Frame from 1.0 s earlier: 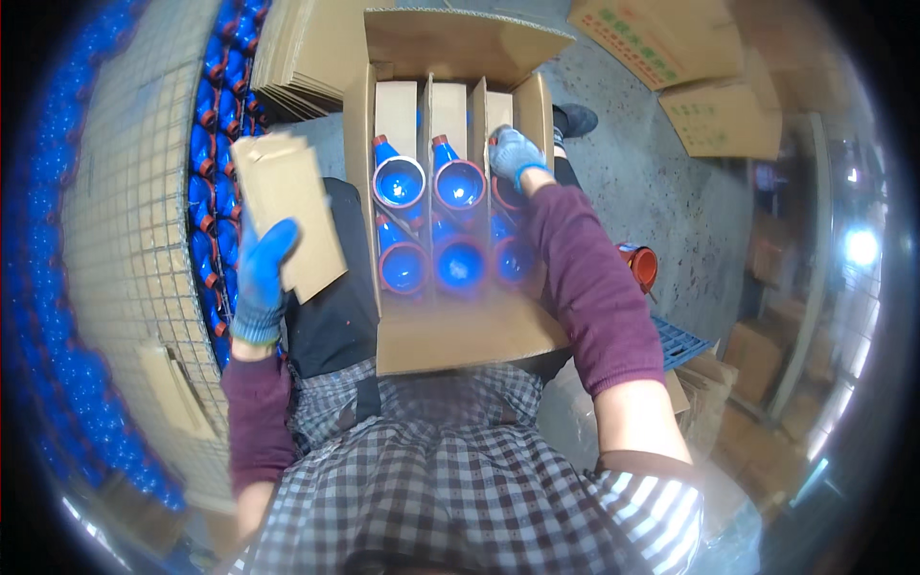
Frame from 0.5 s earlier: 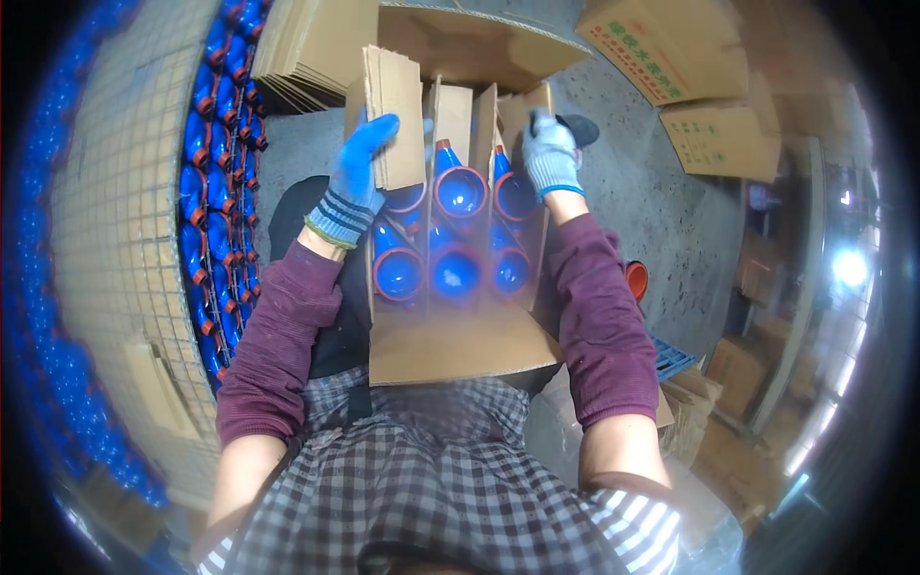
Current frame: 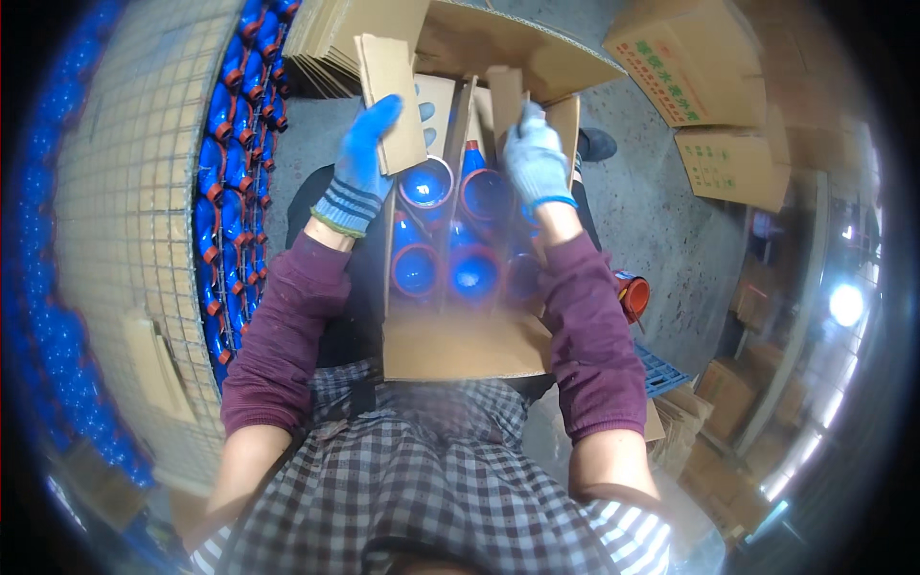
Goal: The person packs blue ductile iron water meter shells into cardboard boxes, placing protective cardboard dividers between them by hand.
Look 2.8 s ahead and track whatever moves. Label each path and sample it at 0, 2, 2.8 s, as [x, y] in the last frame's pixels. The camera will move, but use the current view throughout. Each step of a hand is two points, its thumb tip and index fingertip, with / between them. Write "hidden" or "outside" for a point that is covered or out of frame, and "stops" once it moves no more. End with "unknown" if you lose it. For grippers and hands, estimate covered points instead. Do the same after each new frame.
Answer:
stack of cardboard dividers: [391, 101] [69, 296] hidden
blue water meter shell: hidden [252, 94] [422, 78]
left hand: [394, 104]/[411, 91] [85, 65]/[90, 63] [155, 141]/[179, 149]
right hand: [518, 132]/[528, 116] [267, 46]/[283, 20] [338, 111]/[358, 45]

